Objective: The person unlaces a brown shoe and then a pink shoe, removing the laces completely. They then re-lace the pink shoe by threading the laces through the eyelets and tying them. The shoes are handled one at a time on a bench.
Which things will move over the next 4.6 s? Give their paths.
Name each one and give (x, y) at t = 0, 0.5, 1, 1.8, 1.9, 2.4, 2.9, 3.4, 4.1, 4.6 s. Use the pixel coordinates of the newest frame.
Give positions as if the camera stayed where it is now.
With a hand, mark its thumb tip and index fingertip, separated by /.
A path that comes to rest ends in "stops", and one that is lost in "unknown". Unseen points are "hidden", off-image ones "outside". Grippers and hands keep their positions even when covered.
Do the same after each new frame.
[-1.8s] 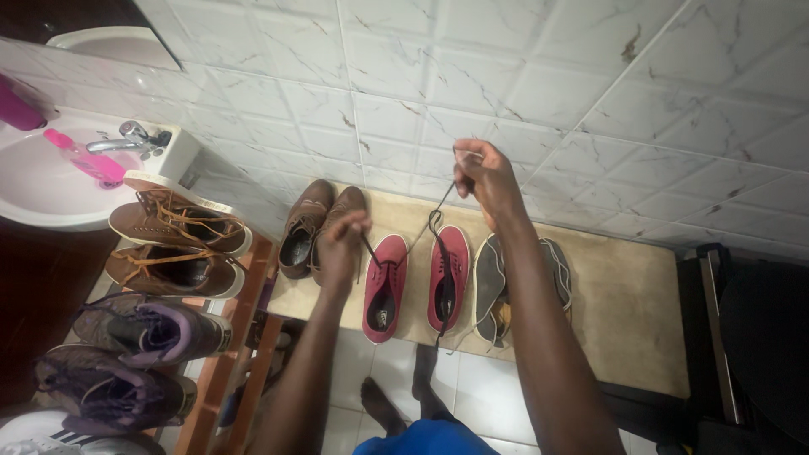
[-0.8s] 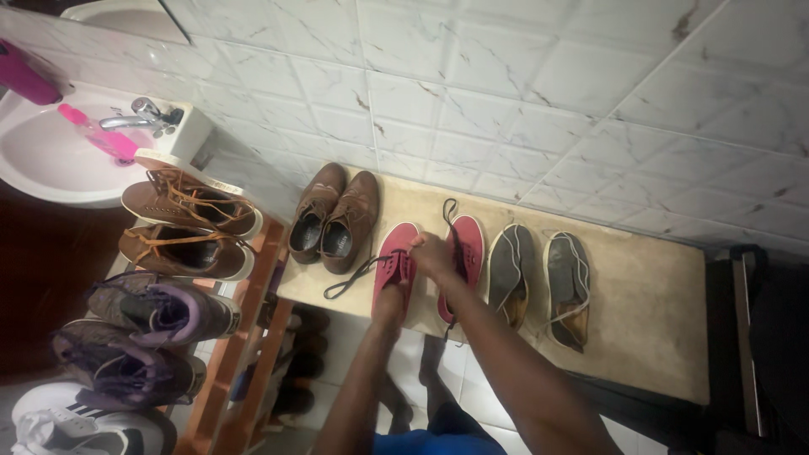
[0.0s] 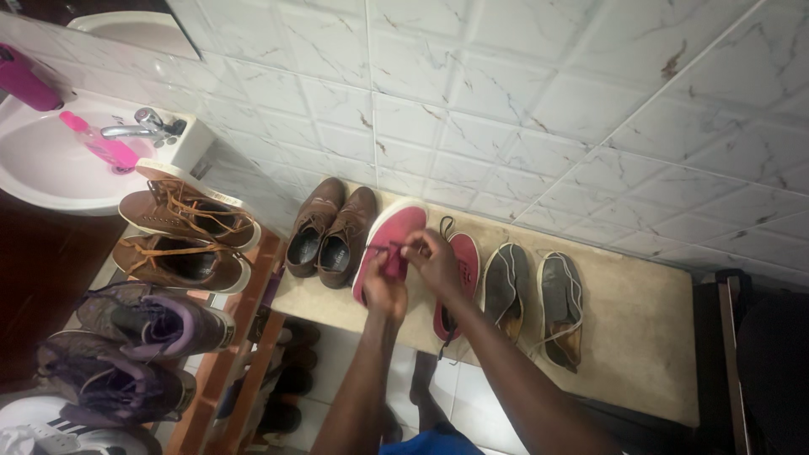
pink canvas sneaker: (389, 248) (395, 214) (395, 210) (383, 227) (384, 231) (386, 232) (382, 236) (379, 238) (383, 252) (378, 252)
black shoelace: (393, 249) (393, 219) (402, 219) (389, 223) (388, 225) (392, 227) (388, 230) (414, 257) (428, 269) (392, 236)
left hand: (381, 254)/(386, 249) (381, 226)/(388, 221) (375, 225)/(388, 208) (372, 231)/(385, 222) (372, 232)/(386, 224) (372, 233)/(385, 222) (369, 237)/(381, 225) (352, 241)/(366, 228) (378, 254)/(384, 243) (391, 253)/(399, 245)
right hand: (404, 252)/(409, 244) (411, 222)/(413, 220) (424, 213)/(424, 209) (402, 226)/(407, 222) (401, 226)/(404, 225) (414, 224)/(417, 222) (404, 235)/(409, 232) (460, 224)/(449, 219) (474, 175)/(483, 133) (404, 237)/(401, 232)

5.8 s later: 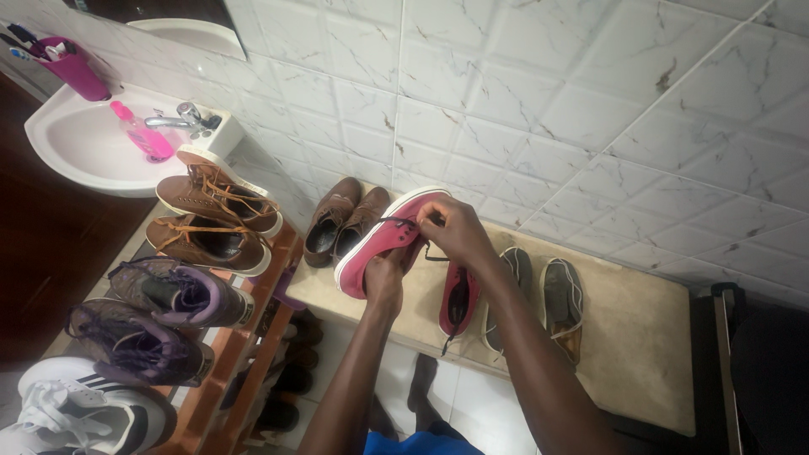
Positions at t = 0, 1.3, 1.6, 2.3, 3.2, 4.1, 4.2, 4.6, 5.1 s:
left hand: (402, 242)/(406, 234) (406, 241)/(406, 234) (401, 243)/(405, 237) (398, 242)/(400, 236) (396, 244)/(402, 240) (401, 245)/(413, 251) (401, 242)/(410, 252) (397, 244)/(402, 257) (395, 242)/(404, 237)
right hand: (420, 220)/(423, 220) (418, 218)/(423, 211) (418, 222)/(422, 215) (420, 220)/(427, 211) (408, 222)/(407, 213) (415, 247)/(411, 240) (416, 242)/(412, 235) (410, 236)/(406, 239) (404, 246)/(412, 252)

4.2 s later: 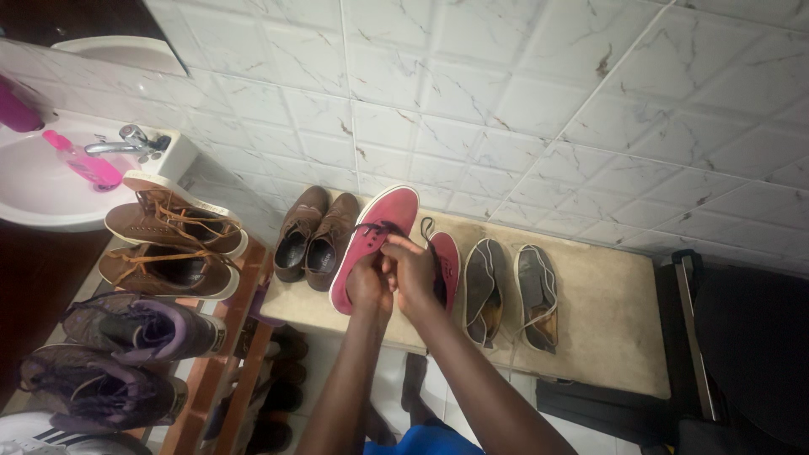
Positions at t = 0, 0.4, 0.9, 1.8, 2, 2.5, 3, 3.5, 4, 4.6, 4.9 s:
pink canvas sneaker: (374, 243) (371, 239) (369, 236) (373, 222) (373, 231) (369, 241) (353, 234) (360, 230) (358, 233) stops
black shoelace: (379, 229) (379, 224) (376, 222) (378, 247) (378, 222) (369, 225) (399, 214) (382, 228) (370, 232) (371, 234) (377, 232)
left hand: (372, 246)/(382, 256) (368, 249)/(374, 262) (364, 247)/(373, 241) (353, 244)/(357, 231) (365, 248)/(358, 249) (378, 257)/(378, 240) (356, 249)/(344, 228) (357, 241)/(350, 229) (361, 245)/(356, 233) (360, 244)/(362, 235) (366, 244)/(367, 232)
right hand: (385, 246)/(381, 238) (379, 240)/(375, 243) (373, 251)/(382, 256) (394, 367)/(396, 367) (396, 254)/(398, 252) (366, 217)/(370, 217) (480, 189)/(465, 175) (440, 248)/(447, 237) (374, 245)/(382, 243) (389, 241)/(387, 251) (390, 227)/(392, 223)

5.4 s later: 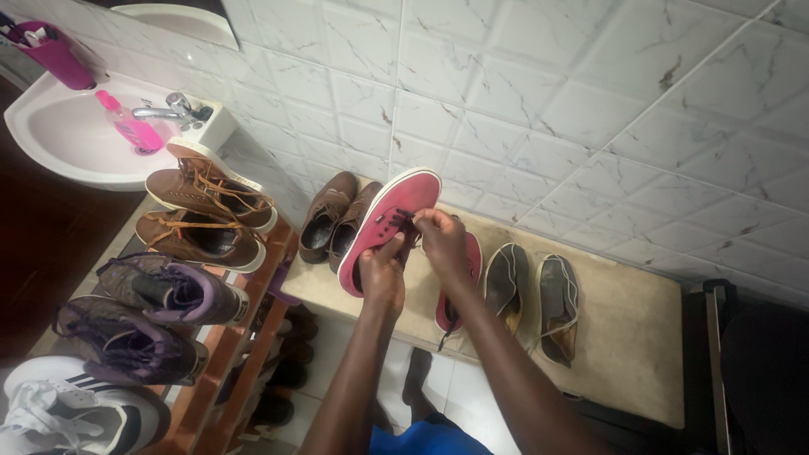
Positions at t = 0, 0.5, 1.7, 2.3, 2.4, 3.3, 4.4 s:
pink canvas sneaker: (388, 229) (398, 226) (402, 232) (401, 231) (401, 230) (406, 233) (410, 237)
black shoelace: (403, 221) (414, 222) (417, 228) (416, 227) (415, 227) (420, 232) (419, 235)
left hand: (398, 237)/(395, 223) (401, 233)/(402, 221) (403, 245)/(402, 252) (399, 242)/(396, 250) (397, 246)/(397, 252) (402, 245)/(401, 250) (411, 256)/(417, 261)
right hand: (417, 216)/(413, 220) (434, 218)/(435, 218) (422, 243)/(433, 241) (417, 249)/(425, 246) (424, 241)/(427, 243) (434, 229)/(435, 229) (427, 242)/(424, 244)

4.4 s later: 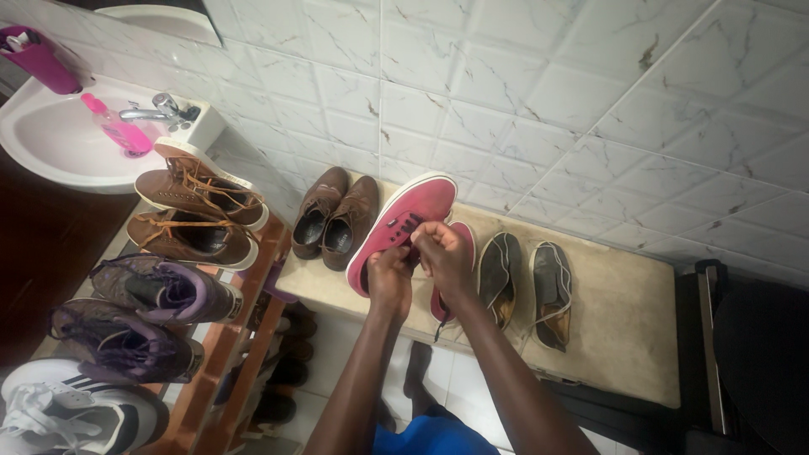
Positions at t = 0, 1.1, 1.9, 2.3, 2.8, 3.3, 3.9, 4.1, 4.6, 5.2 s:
pink canvas sneaker: (399, 230) (395, 231) (395, 231) (391, 235) (394, 234) (394, 228) (376, 229) (370, 230) (366, 226) (349, 226)
left hand: (402, 249)/(407, 254) (397, 244)/(402, 236) (397, 244)/(402, 239) (395, 249)/(405, 250) (396, 251)/(401, 251) (392, 242)/(398, 244) (376, 237)/(376, 225) (365, 238)/(367, 228) (366, 240)/(356, 227) (345, 237)/(341, 227)
right hand: (417, 234)/(414, 237) (417, 224)/(421, 222) (422, 230)/(423, 230) (403, 232)/(408, 234) (415, 233)/(414, 237) (400, 248)/(406, 245) (470, 214)/(473, 231) (529, 199)/(521, 213) (509, 218)/(502, 220) (518, 247)/(518, 260)

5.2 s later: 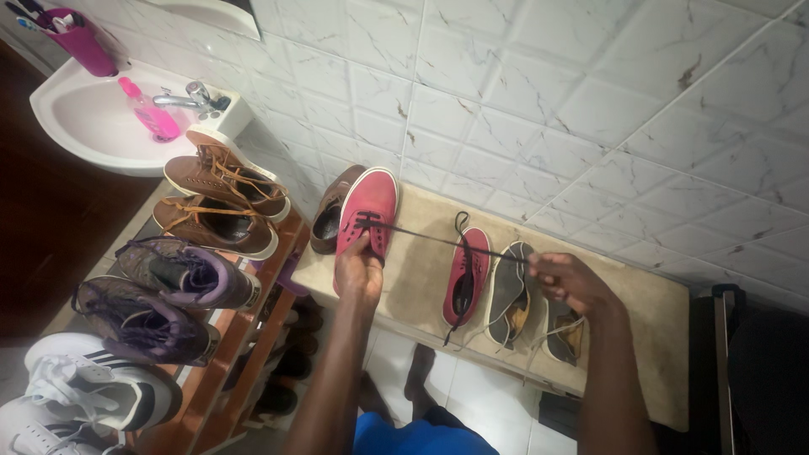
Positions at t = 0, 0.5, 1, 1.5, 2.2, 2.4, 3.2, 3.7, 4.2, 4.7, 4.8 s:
pink canvas sneaker: (367, 226) (384, 224) (401, 229) (401, 231) (400, 237) (401, 235) (402, 232) (391, 235) (383, 238) (390, 237) (392, 235)
left hand: (362, 236)/(358, 226) (381, 233)/(374, 221) (399, 239)/(394, 226) (402, 240)/(402, 232) (410, 246)/(405, 237) (409, 244)/(406, 237) (426, 246)/(414, 242) (420, 241)/(419, 237) (416, 245)/(414, 251) (410, 234)/(418, 237) (400, 232)/(415, 234)
right hand: (535, 259)/(535, 272) (528, 228)/(517, 231) (440, 222)/(422, 225) (435, 235)/(433, 233) (426, 243)/(425, 240) (426, 245)/(425, 241) (431, 232)/(455, 222) (418, 236)/(417, 228) (416, 236)/(418, 234) (402, 231)/(405, 229) (397, 232)/(400, 229)

